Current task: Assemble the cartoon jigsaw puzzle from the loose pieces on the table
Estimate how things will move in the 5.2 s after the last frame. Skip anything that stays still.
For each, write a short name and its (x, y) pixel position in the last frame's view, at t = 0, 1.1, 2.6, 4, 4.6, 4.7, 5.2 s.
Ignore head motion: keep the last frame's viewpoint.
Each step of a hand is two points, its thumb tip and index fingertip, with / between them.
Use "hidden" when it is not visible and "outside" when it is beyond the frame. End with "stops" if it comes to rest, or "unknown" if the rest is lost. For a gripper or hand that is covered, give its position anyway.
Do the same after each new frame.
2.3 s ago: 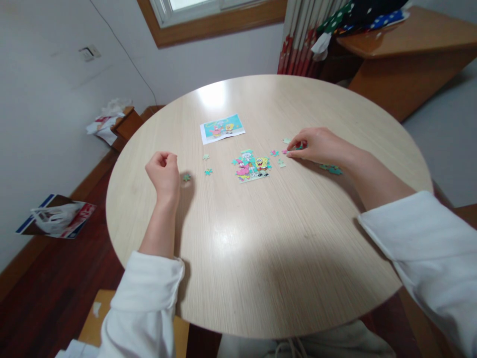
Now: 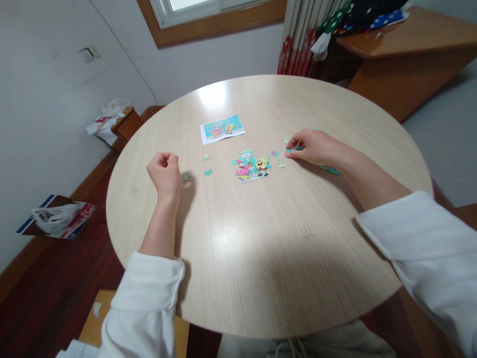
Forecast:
pink and teal puzzle piece: (288, 151) (286, 150) (285, 147) (254, 162) (249, 165) stops
left hand: (174, 159)/(177, 160) (174, 159)/(177, 160) (180, 160)/(183, 160) (239, 173)/(239, 169) (245, 174)/(247, 169) stops
right hand: (282, 156)/(285, 153) (280, 155)/(282, 152) (278, 146)/(280, 148) (249, 165)/(254, 161) (245, 169)/(251, 164) stops

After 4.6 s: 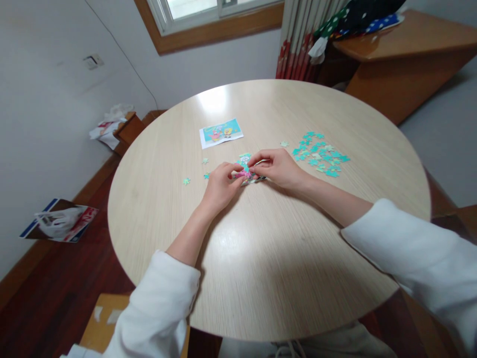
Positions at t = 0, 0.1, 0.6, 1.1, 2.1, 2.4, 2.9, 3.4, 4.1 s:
pink and teal puzzle piece: (247, 169) (247, 169) (243, 170) (241, 170) (235, 167) stops
left hand: (243, 178)/(245, 173) (243, 178)/(245, 172) (242, 177)/(244, 172) (241, 174)/(240, 171) (237, 172)/(234, 170) stops
right hand: (243, 173)/(248, 168) (243, 173)/(248, 168) (244, 171)/(246, 169) (247, 173)/(241, 171) (256, 169)/(241, 170) (255, 171)/(243, 171) stops

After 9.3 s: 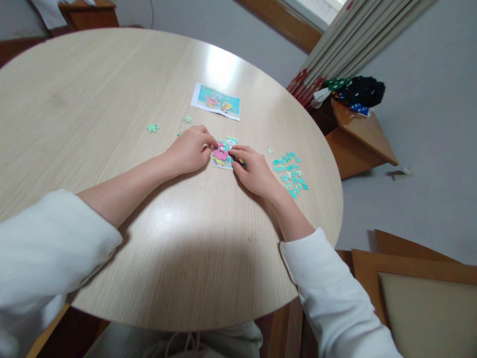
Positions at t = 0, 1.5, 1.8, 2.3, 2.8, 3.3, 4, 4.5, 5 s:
left hand: (209, 148)/(218, 149) (213, 153)/(221, 157) (213, 153)/(223, 156) (215, 155)/(225, 157) (219, 161)/(228, 166) (219, 166)/(224, 174) (211, 151)/(216, 156) stops
right hand: (233, 162)/(222, 155) (233, 162)/(222, 155) (232, 161)/(221, 155) (233, 162)/(221, 156) (232, 161)/(221, 156) (231, 161)/(221, 156) (234, 157)/(223, 152) (262, 150)/(257, 145) (262, 153)/(256, 150)

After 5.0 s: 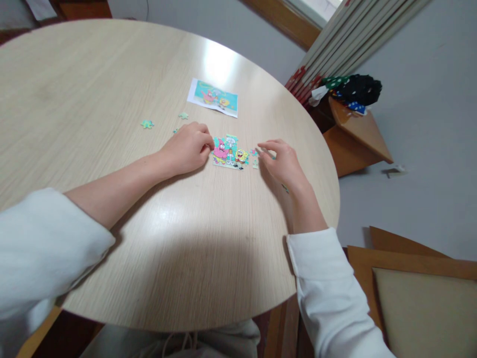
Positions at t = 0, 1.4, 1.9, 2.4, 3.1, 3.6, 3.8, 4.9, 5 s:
right hand: (260, 151)/(254, 148) (255, 154)/(255, 155) (256, 154)/(255, 156) (263, 156)/(258, 153) (269, 158)/(259, 155) (292, 157)/(284, 154) (298, 163)/(290, 162) (277, 153)/(272, 155) (267, 152)/(266, 155)

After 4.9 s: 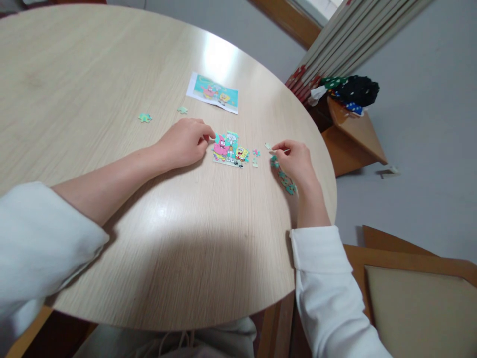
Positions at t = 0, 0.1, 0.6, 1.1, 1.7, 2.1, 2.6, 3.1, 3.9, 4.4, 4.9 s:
light green puzzle piece: (145, 117) (145, 117) (145, 117) (145, 117) (145, 117) (148, 116) (148, 116) (147, 115) (152, 109) (160, 109) (163, 116)
left hand: (205, 141)/(215, 142) (205, 139)/(215, 141) (184, 114)/(194, 116) (160, 99)/(161, 101) (140, 105)/(134, 107) (150, 121)/(138, 117) (155, 117)/(144, 117) (150, 119)/(146, 117) (154, 113)/(151, 110) (161, 114)/(159, 110) (157, 112)/(158, 115)
right hand: (276, 151)/(271, 153) (266, 150)/(265, 153) (258, 153)/(261, 156) (259, 154)/(262, 156) (260, 155)/(262, 157) (260, 155)/(262, 157) (260, 155)/(262, 157) (260, 155)/(262, 157) (262, 155)/(260, 156) (266, 156)/(259, 155) (266, 154)/(259, 153)

